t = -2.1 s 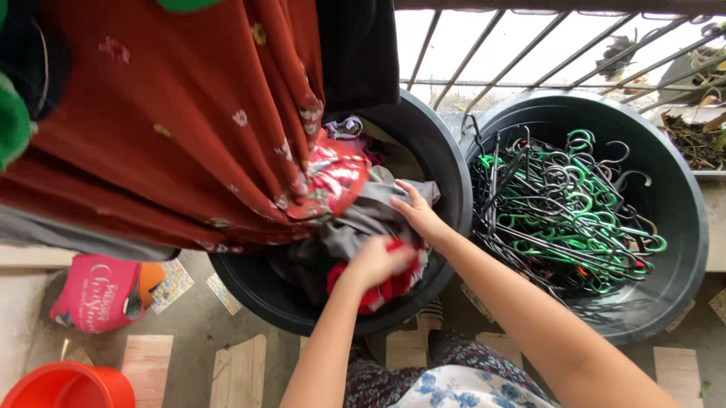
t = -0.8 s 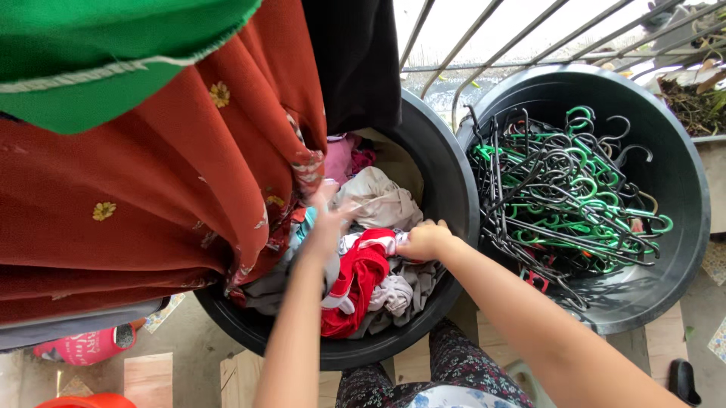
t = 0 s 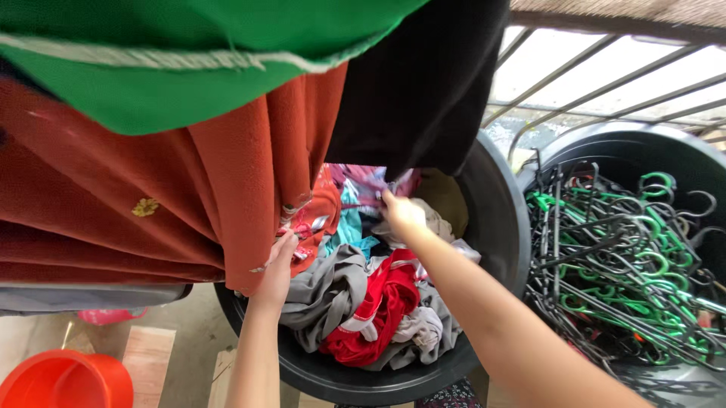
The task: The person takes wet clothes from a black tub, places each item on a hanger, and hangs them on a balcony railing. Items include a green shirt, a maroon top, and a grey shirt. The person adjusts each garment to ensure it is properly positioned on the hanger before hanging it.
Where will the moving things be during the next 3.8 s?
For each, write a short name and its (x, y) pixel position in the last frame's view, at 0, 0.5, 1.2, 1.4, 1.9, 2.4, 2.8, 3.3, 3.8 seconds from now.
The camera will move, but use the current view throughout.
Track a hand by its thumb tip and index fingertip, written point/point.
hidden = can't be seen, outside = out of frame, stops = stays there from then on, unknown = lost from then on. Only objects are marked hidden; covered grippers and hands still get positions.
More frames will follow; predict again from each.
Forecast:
maroon T-shirt: (380, 185) (417, 274) (452, 312) (506, 301) (467, 288) (447, 326) (444, 340) (476, 369) (587, 271)
rust floral dress: (170, 193) (130, 268) stops
left hand: (291, 240)/(293, 232) (405, 291)/(383, 231) (331, 292)/(326, 272) (275, 277)/(251, 254) (379, 241)/(385, 219) (283, 269)/(304, 243) (348, 384)/(362, 331) (496, 336)/(516, 299) (412, 245)/(408, 246)
right hand: (380, 210)/(384, 197) (412, 290)/(419, 270) (459, 283)/(447, 256) (517, 275)/(508, 240) (543, 269)/(509, 259) (646, 268)/(618, 249) (661, 272)/(638, 250) (692, 302)/(673, 317) unknown

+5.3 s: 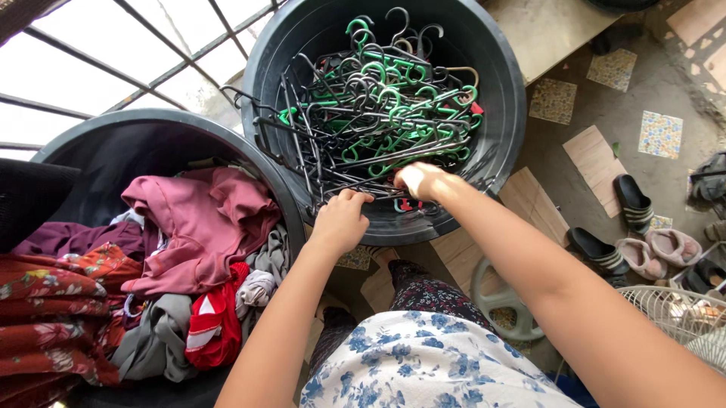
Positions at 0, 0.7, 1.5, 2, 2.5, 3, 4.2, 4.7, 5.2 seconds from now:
maroon T-shirt: (202, 227) (202, 227) (202, 227) (199, 219) (197, 228) (152, 282) (66, 306) (82, 311) (67, 318)
black plastic hanger: (380, 190) (399, 87) (179, 203) (207, 197) (212, 221) (127, 208) outside outside outside
left hand: (361, 217)/(368, 198) (332, 175)/(332, 150) (220, 260)/(222, 259) (180, 243)/(170, 227) (165, 273)/(163, 251) (76, 247)/(33, 200) outside outside outside
right hand: (414, 189)/(399, 187) (443, 72)/(434, 102) (226, 190)/(234, 188) (252, 186)/(248, 170) (250, 207)/(248, 194) (157, 174)/(172, 164) (166, 218)/(160, 193) (87, 153)/(148, 146) (119, 201)/(152, 179)

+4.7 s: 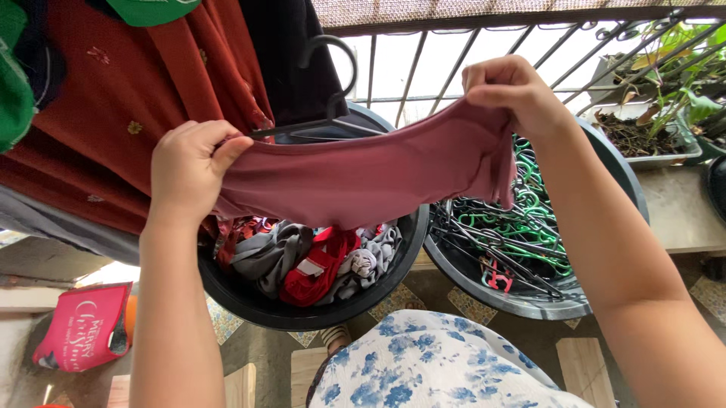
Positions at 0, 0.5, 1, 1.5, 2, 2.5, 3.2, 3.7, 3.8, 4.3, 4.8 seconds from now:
maroon T-shirt: (363, 176) (346, 176) (343, 170) (277, 118) outside outside (45, 35) outside outside outside outside
black plastic hanger: (323, 125) (355, 115) (346, 106) outside hidden hidden hidden hidden hidden hidden hidden
left hand: (255, 140)/(235, 141) (272, 110)/(250, 127) (267, 118)/(251, 131) outside unknown
right hand: (468, 95)/(484, 109) (428, 130)/(450, 129) (429, 112)/(450, 93) outside unknown

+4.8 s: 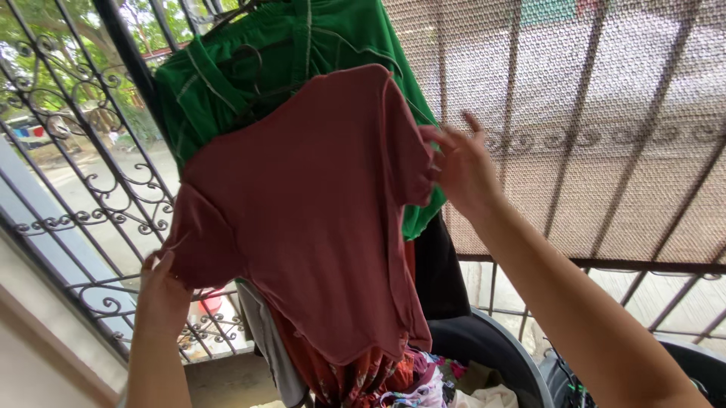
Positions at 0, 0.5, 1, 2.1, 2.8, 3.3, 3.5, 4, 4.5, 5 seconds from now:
maroon T-shirt: (306, 210) (307, 220) (313, 223) (317, 207) (303, 224) (303, 227) (304, 246) (299, 241) (297, 230) (290, 226)
left hand: (167, 255)/(163, 239) (148, 261)/(131, 227) (157, 268)/(108, 226) (266, 265)/(257, 271) (191, 298)/(191, 295) (262, 358)/(252, 350) (221, 382)/(214, 382) outside outside outside
right hand: (446, 131)/(457, 118) (451, 143)/(449, 104) (458, 168)/(453, 83) (392, 207)/(390, 223) (435, 191)/(427, 197) (396, 308)/(389, 292) (427, 302)/(420, 294) (460, 351)/(460, 344) (469, 375)/(477, 372) (410, 329)/(424, 284)

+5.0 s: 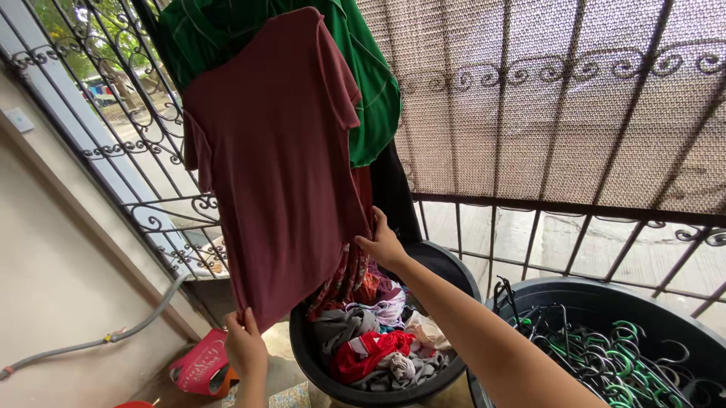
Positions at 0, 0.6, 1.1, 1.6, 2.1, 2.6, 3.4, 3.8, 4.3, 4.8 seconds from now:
maroon T-shirt: (278, 159) (287, 169) (292, 167) (302, 160) (299, 179) (293, 184) (327, 209) stops
red garment with white trim: (370, 351) (370, 351) (370, 351) (370, 351) (370, 351) (370, 351) (384, 315) (395, 325) (425, 281) (383, 294)
grey shirt: (343, 326) (343, 326) (343, 326) (343, 326) (343, 326) (343, 326) (343, 326) (343, 326) (349, 313) (392, 301)
left hand: (247, 308)/(240, 314) (223, 317)/(214, 325) (228, 305)/(220, 315) (255, 294)/(247, 299) (211, 319)/(200, 324) (260, 312)/(241, 309) (388, 341)/(380, 314) (389, 314)/(383, 301) (353, 325)/(348, 318) (384, 276)/(387, 275)
right hand: (358, 240)/(377, 209) (373, 244)/(373, 238) (420, 247)/(422, 255) (410, 252)/(420, 261) (438, 241)/(448, 249) (419, 250)/(432, 250) (433, 333)/(423, 295) (419, 332)/(414, 322) (473, 273)/(483, 265) (407, 311)/(403, 300)

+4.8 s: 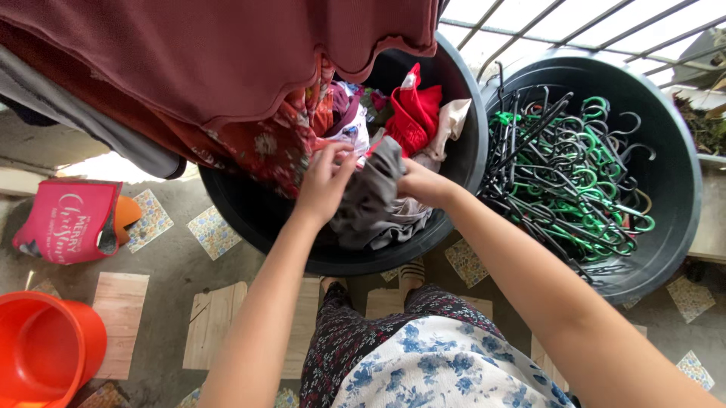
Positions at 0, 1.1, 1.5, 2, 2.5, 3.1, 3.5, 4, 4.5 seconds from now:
grey shirt: (372, 190) (380, 110) (389, 112) stops
teal garment: hidden (321, 178) (323, 185) (314, 198) stops
dark purple garment: (344, 108) (344, 108) (344, 108) (344, 108) (287, 138) (375, 147) (350, 175) (341, 178) (331, 123)
rust floral dress: (244, 142) (244, 142) (244, 142) (227, 135) (190, 154) stops
left hand: (353, 156)/(352, 148) (328, 216)/(321, 188) (334, 215)/(329, 201) (276, 82)/(263, 79) (273, 109)/(255, 102) (301, 151)/(266, 119) (269, 130)/(261, 134) (287, 129)/(267, 122) (275, 75)/(230, 47)
right hand: (386, 191)/(373, 172) (391, 150)/(394, 92) (404, 195)/(394, 173) (371, 134)/(362, 127) (305, 141)/(306, 136) (452, 152)/(448, 138) (361, 172)/(374, 127) (330, 132)/(340, 147) (350, 14)/(370, 4)

